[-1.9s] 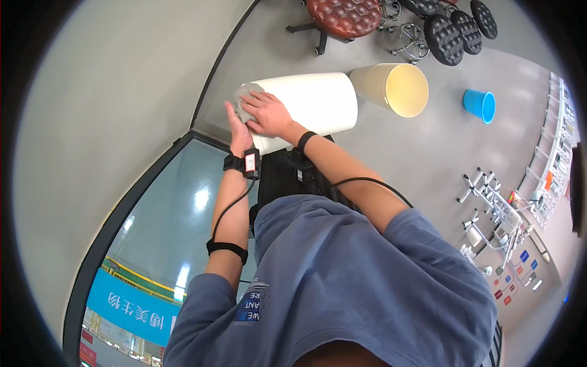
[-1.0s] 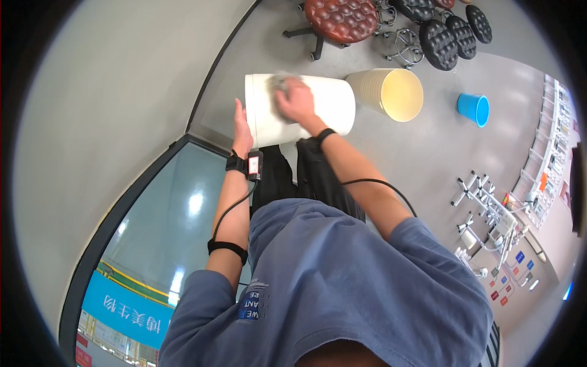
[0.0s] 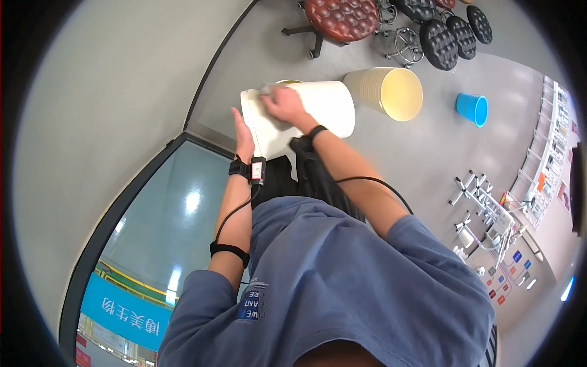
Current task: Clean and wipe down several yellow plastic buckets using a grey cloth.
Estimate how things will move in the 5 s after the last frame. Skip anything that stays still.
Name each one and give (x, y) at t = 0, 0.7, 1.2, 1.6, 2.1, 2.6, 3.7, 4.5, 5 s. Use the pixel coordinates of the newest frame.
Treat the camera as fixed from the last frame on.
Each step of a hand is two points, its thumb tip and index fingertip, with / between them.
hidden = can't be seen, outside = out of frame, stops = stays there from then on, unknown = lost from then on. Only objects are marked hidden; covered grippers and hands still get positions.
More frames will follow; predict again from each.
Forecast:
grey cloth: (268, 97) (314, 100) (251, 101) (318, 92) (254, 89) (333, 100) (305, 95) (238, 91) (339, 107)
pale yellow plastic bucket: (297, 116) (295, 116) (297, 115) (293, 115) (301, 113) (299, 117) (288, 105) (296, 106) (299, 94)
left hand: (234, 108)/(256, 105) (264, 114)/(264, 114) (234, 105)/(250, 106) (252, 103)/(254, 106) (260, 105)/(257, 92) (253, 89)/(260, 101) (241, 96)/(246, 100) (222, 99)/(237, 92) (300, 90)/(296, 80)
right hand: (262, 98)/(273, 98) (330, 83)/(340, 82) (255, 106)/(258, 87) (321, 95)/(325, 76) (255, 85)/(252, 72) (341, 100)/(342, 86) (306, 98)/(312, 81) (234, 98)/(228, 81) (327, 72)/(333, 86)

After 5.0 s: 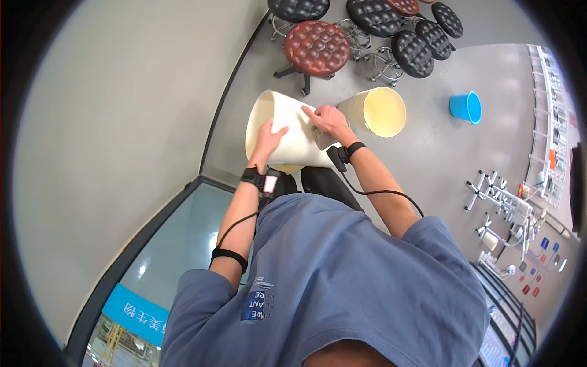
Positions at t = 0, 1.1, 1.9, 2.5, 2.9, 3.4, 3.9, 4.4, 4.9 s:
grey cloth: (324, 137) (392, 152) (365, 153) (322, 165) (330, 181) (326, 178) (329, 175) (337, 170) (321, 138)
pale yellow plastic bucket: (288, 131) (407, 110) (391, 114) stops
pale yellow plastic bucket: (287, 169) (287, 169) (287, 169) (281, 136) (288, 149) (282, 146) (274, 145) (281, 141) (282, 86)
left hand: (287, 128)/(283, 120) (234, 151)/(237, 150) (273, 167)/(275, 169) (272, 171)/(273, 177) (283, 180)/(284, 186) (278, 179)/(283, 189) (266, 179)/(270, 182) (256, 160)/(254, 168) (253, 140)/(261, 141)
right hand: (306, 108)/(316, 119) (406, 141)/(401, 138) (366, 139)/(364, 140) (314, 148)/(321, 152) (326, 161)/(334, 165) (323, 159)/(331, 162) (322, 156)/(331, 160) (331, 146)/(339, 151) (320, 112)/(328, 121)

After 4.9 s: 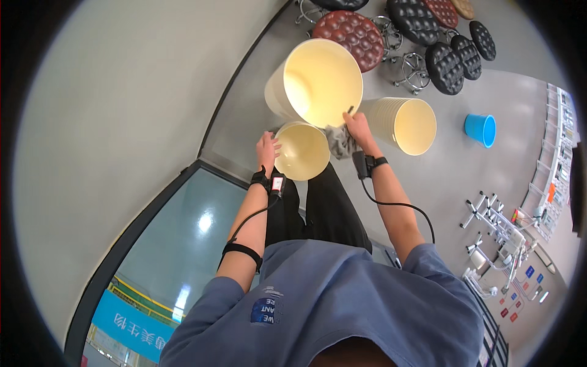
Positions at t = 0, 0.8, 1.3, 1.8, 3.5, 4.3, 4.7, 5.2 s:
grey cloth: (340, 141) (331, 137) (340, 171) (341, 176) (320, 120) (299, 125) (291, 140) (290, 142)
pale yellow plastic bucket: (317, 83) (305, 98) (310, 87) stops
pale yellow plastic bucket: (301, 150) (308, 165) (308, 165) (300, 166) (331, 122) (323, 129) (315, 133) (312, 146)
left hand: (264, 132)/(273, 134) (284, 175)/(287, 181) (286, 178)/(289, 188) (272, 183)/(277, 190) (283, 125)/(281, 111) (278, 129)/(274, 118) (274, 128)/(271, 121) (272, 142)/(268, 136)
right hand: (344, 113)/(350, 124) (329, 118)/(336, 124) (327, 149)/(338, 154) (328, 153)/(338, 159) (316, 111)/(314, 106) (300, 134)/(286, 132) (291, 151)/(293, 150) (294, 148)/(297, 147)

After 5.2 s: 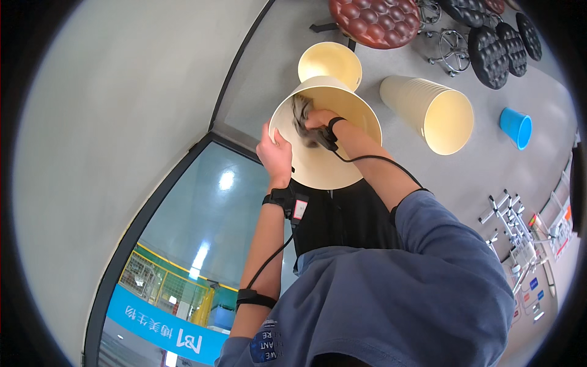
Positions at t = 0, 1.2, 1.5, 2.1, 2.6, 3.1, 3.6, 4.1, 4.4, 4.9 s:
grey cloth: (305, 119) (309, 123) (308, 115) (322, 149) (300, 110) (296, 104) (304, 101) (309, 86) (299, 113) (348, 143)
pale yellow plastic bucket: (326, 136) (336, 112) (337, 114) (332, 119) (338, 113) (332, 116) (341, 109) (344, 103) (327, 109) (339, 100)
left hand: (278, 130)/(273, 123) (283, 98)/(285, 87) (284, 100)/(285, 90) (281, 105)/(282, 93) (279, 96)/(288, 87) (285, 102)/(284, 89) (282, 90)/(295, 82) (293, 110)/(292, 81) (279, 117)/(275, 92) (295, 97)/(285, 77)
right hand: (309, 128)/(313, 125) (301, 125)/(300, 110) (312, 121)/(310, 106) (309, 149)/(306, 131) (295, 112)/(300, 98) (285, 109)/(290, 96) (297, 106)/(300, 86) (309, 71)/(318, 68) (293, 118)/(292, 115) (325, 146)/(316, 135)

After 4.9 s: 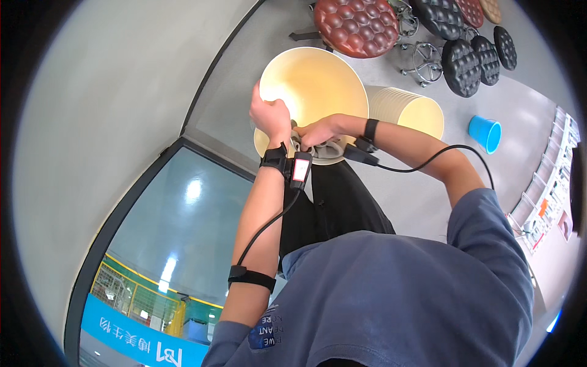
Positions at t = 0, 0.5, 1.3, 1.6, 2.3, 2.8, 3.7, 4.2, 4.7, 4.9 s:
grey cloth: (321, 147) (318, 112) (314, 116) (315, 123) (322, 106) (287, 101) (296, 117) (279, 99) (277, 94) (278, 86)
pale yellow plastic bucket: (314, 105) (318, 102) (318, 102) (319, 106) (322, 112) (323, 116) (315, 109) (316, 118) (307, 123) (307, 116)
left hand: (271, 100)/(262, 80) (272, 102)/(266, 83) (273, 103)/(264, 86) (274, 110)/(263, 94) (274, 118)/(265, 104) (274, 118)/(266, 108) (270, 120)/(261, 111) (269, 124)/(261, 115) (264, 135)/(255, 122) (263, 129)/(254, 117)
right hand: (299, 150)/(289, 140) (295, 134)/(297, 132) (315, 133)/(302, 127) (317, 133)/(309, 120) (326, 119)/(312, 110) (284, 94)/(295, 75) (305, 117)/(309, 112) (278, 94)/(279, 92) (273, 100)/(275, 90) (274, 81)/(277, 75)

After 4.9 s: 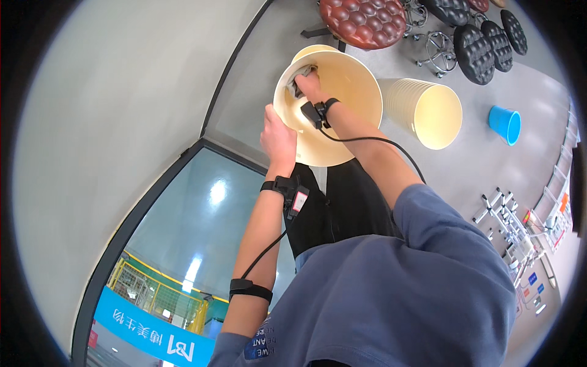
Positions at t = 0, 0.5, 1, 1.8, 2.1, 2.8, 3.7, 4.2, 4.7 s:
grey cloth: (300, 81) (305, 127) (335, 107) (351, 100) (348, 99) (354, 75) (353, 61) (352, 56) (362, 56)
pale yellow plastic bucket: (328, 108) (328, 106) (336, 95) (341, 99) (341, 98) (345, 97) (350, 95) (348, 94) (344, 98)
left hand: (284, 122)/(275, 110) (282, 113)/(274, 106) (290, 107)/(277, 93) (295, 110)/(283, 96) (296, 110)/(284, 94) (299, 110)/(287, 92) (305, 107)/(298, 89) (303, 106)/(294, 87) (296, 105)/(283, 88)
right hand: (295, 75)/(298, 69) (305, 135)/(308, 134) (338, 128)/(334, 115) (352, 124)/(353, 109) (356, 118)/(353, 110) (372, 105)/(355, 85) (370, 82)/(353, 70) (358, 71)/(333, 58) (374, 79)/(379, 63)

